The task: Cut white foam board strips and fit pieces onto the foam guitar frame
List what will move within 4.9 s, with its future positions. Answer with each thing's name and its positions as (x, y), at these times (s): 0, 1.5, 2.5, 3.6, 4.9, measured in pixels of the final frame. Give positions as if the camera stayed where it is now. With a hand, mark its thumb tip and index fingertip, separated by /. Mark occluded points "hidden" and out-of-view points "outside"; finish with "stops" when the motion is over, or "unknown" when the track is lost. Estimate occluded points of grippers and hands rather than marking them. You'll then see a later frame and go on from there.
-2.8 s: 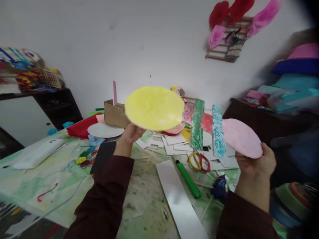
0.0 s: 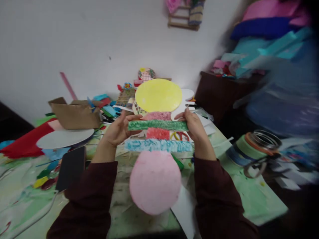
colored foam guitar with yellow body: (158, 125) (161, 146) stops
smartphone: (71, 168) (71, 168) (72, 163) (93, 164) (93, 164)
left hand: (127, 111)/(142, 117) (142, 145)/(144, 140) (82, 171)/(74, 160) (69, 157)/(75, 156) (73, 157)/(74, 157)
right hand: (189, 106)/(177, 119) (173, 124)/(176, 128) (174, 124)/(176, 127) (169, 127)/(172, 129) (187, 121)/(184, 122)

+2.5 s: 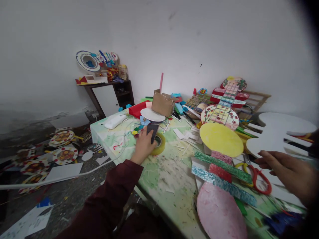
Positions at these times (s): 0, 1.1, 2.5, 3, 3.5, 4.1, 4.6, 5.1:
smartphone: (152, 132) (162, 139) stops
thin blue paintbrush: hidden hidden hidden hidden hidden (185, 146) (185, 152) (123, 123)
left hand: (154, 141)/(153, 131) (152, 128)/(153, 129) (150, 128)/(151, 129) (156, 126)/(156, 127) (159, 112)/(157, 112) (181, 133)/(179, 132) (183, 158)/(190, 157) (123, 119)/(124, 121)
right hand: (260, 153)/(259, 158) (252, 153)/(250, 156) (315, 165)/(299, 162) (313, 165)/(298, 163) (302, 163)/(290, 161) (188, 167)/(184, 170) (189, 167)/(188, 175) (191, 171)/(188, 166)

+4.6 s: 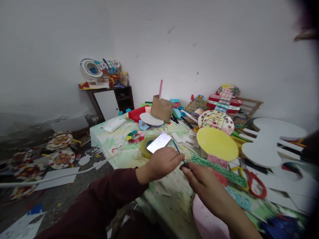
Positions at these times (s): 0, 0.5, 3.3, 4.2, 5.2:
thin blue paintbrush: (180, 154) (122, 126) (208, 130) (201, 131) (199, 135)
left hand: (179, 160)/(185, 159) (123, 122)/(123, 124) (211, 129)/(209, 132) (201, 126)/(200, 128) (200, 131)/(200, 133)
right hand: (183, 167)/(182, 176) (185, 171)/(182, 167) unknown

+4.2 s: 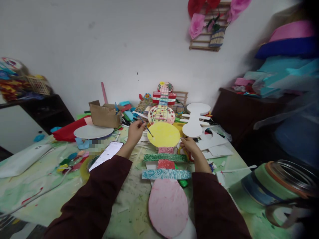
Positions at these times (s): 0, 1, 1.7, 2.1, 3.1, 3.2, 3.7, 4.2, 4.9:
thin blue paintbrush: (147, 127) (147, 132) (148, 132) (150, 133) stops
left hand: (145, 123)/(145, 126) (146, 128)/(147, 130) (147, 128)/(149, 129) (149, 129)/(151, 131) stops
right hand: (181, 138)/(181, 142) (177, 142)/(177, 144) (176, 142)/(176, 144) (177, 143)/(177, 144) (177, 143)/(178, 144) (177, 142)/(177, 144) (176, 140)/(176, 143) (176, 140)/(175, 142) (177, 143)/(177, 144)

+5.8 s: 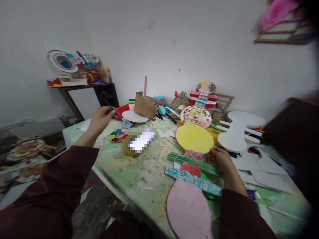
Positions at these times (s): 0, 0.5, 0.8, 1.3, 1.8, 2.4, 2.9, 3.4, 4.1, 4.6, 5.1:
thin blue paintbrush: (112, 109) (108, 121) (108, 127) (145, 126) (185, 126) (184, 128) (187, 126) (190, 124) (190, 123) (197, 130) (196, 129)
left hand: (115, 111)/(117, 112) (109, 122)/(110, 123) (109, 125)/(109, 127) unknown

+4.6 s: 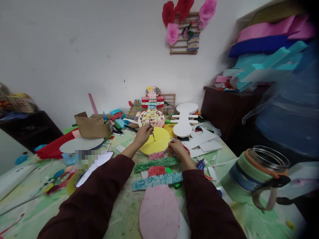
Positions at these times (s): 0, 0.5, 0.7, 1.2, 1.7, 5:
thin blue paintbrush: (152, 132) (150, 131) (150, 131) (158, 132) (158, 131) (20, 177)
left hand: (151, 128)/(152, 129) (149, 128)/(151, 130) (149, 128)/(150, 129) (158, 130)/(159, 131) (157, 129)/(159, 130) (19, 172)/(25, 170)

